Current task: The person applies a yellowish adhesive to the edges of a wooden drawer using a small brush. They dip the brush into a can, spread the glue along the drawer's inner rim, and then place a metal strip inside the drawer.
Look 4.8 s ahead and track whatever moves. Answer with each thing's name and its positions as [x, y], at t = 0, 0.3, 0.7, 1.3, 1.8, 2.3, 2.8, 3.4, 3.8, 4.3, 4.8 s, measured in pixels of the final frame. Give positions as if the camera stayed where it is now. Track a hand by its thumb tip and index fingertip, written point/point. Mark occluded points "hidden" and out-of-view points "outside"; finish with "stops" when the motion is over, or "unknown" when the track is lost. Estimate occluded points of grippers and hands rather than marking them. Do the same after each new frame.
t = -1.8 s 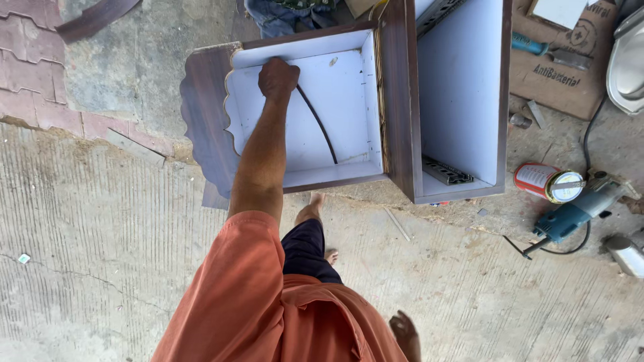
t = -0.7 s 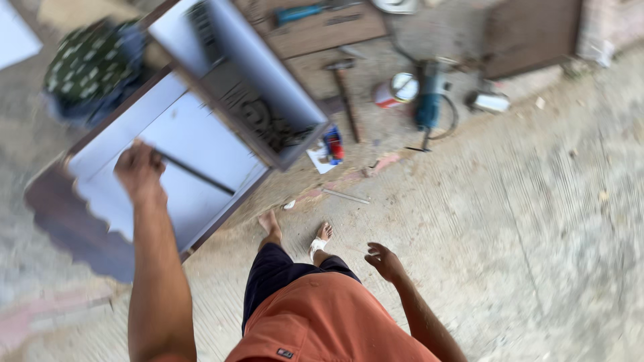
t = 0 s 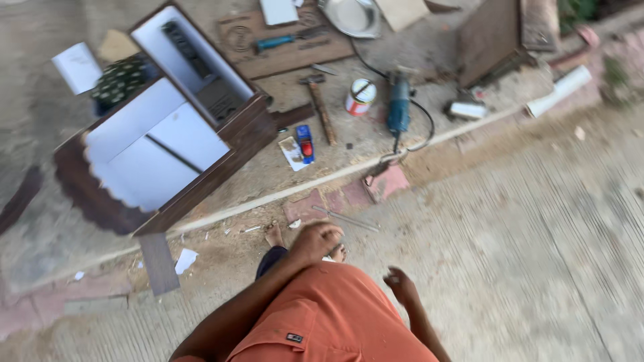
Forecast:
left hand: [335, 233]/[336, 230] [344, 233]/[339, 236] [361, 250]/[352, 252] [281, 250]/[279, 249] [232, 310]/[238, 314] [159, 330]/[166, 332] [164, 327]/[166, 325] [264, 318]/[260, 314] [324, 287]/[320, 281] [409, 225]/[402, 220] [466, 208]/[457, 205]
right hand: [378, 272]/[386, 260] [406, 294]/[412, 283] [398, 268]/[402, 255] [367, 228]/[367, 215] [329, 263]/[325, 249] [270, 289]/[274, 270] [286, 301]/[292, 281] outside outside/[395, 360] [486, 318]/[489, 315] [546, 278]/[544, 275]

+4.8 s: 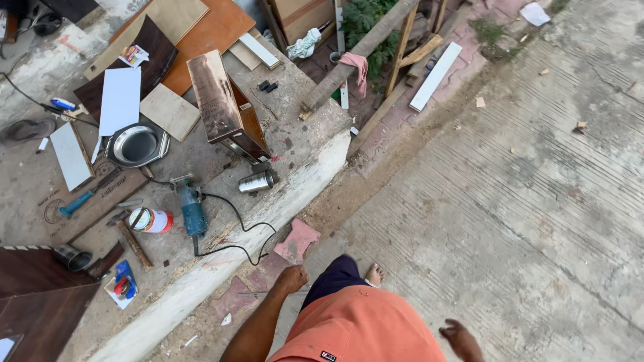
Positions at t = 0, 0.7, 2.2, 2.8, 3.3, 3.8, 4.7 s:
blue electric trimmer router: [191, 209] [191, 209] [191, 209] [191, 209] [191, 209] [191, 209] [144, 283]
left hand: [312, 274]/[307, 272] [343, 176]/[339, 178] [339, 240]/[336, 244] [319, 256]/[318, 259] [291, 248]/[294, 253] [205, 210]/[180, 214] [170, 276]/[156, 290]
right hand: [432, 316]/[440, 307] [438, 200]/[436, 193] [373, 144]/[367, 141] [322, 165]/[315, 162] [306, 159]/[299, 156] [343, 164]/[344, 154] [323, 214]/[325, 205]

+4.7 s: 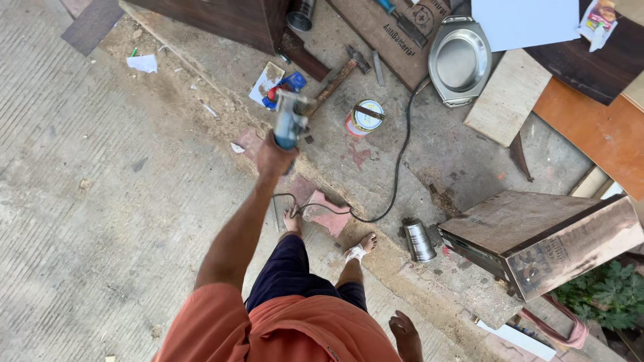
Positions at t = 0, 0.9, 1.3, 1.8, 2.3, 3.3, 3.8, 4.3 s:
blue electric trimmer router: [288, 123] [313, 112] stops
steel tumbler: [419, 240] [419, 226] [415, 271] [489, 281] [526, 247] [562, 260] [589, 275] hidden
left hand: [299, 148]/[280, 130] [344, 182]/[344, 170] [480, 228]/[481, 209] [567, 185]/[554, 176] [570, 173]/[556, 172] [550, 183]/[541, 177] [554, 187]/[530, 188] [530, 218]/[505, 215]
right hand: [386, 316]/[394, 306] [400, 235]/[434, 218] [399, 281]/[427, 262] [470, 289]/[504, 280] [503, 253]/[537, 245] [529, 250]/[560, 245] [582, 222]/[611, 216] [578, 240]/[580, 226]

